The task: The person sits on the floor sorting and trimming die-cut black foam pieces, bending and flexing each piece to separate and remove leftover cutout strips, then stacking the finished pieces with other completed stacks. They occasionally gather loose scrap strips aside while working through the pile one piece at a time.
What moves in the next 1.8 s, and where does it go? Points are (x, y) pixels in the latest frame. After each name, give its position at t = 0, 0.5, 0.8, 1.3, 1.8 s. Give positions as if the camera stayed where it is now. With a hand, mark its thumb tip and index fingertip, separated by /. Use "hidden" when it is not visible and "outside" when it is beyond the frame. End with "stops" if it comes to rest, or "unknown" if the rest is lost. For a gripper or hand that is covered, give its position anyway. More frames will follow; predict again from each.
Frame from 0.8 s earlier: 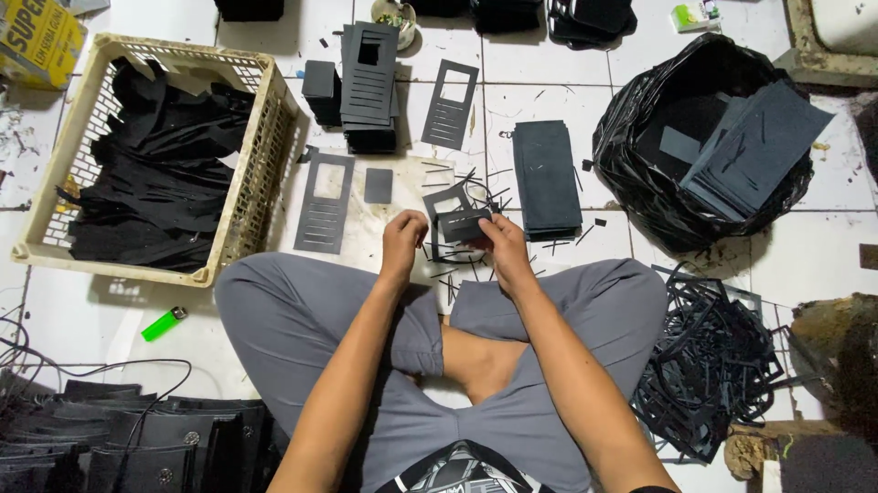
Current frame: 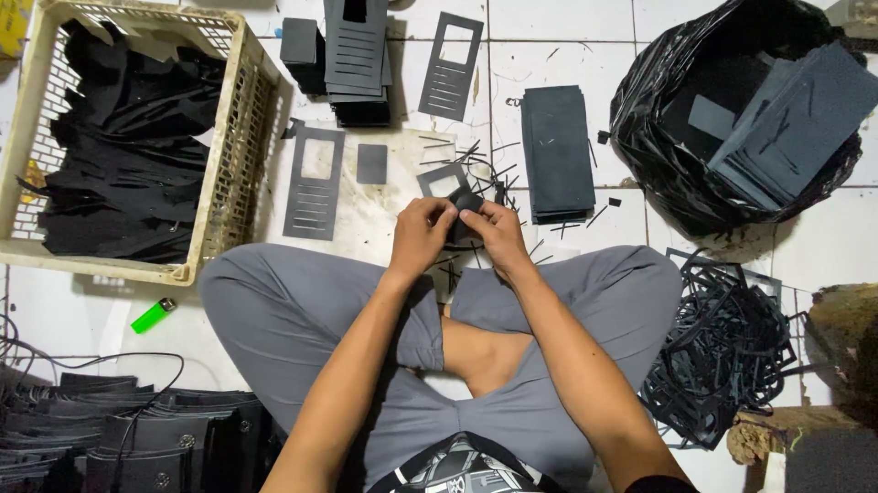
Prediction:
black die-cut foam piece with window and slots: (457, 203) (451, 213) stops
right hand: (460, 211)/(461, 214) (458, 222)/(453, 222) (456, 228)/(451, 227) (456, 228)/(458, 228) (455, 233)/(457, 234)

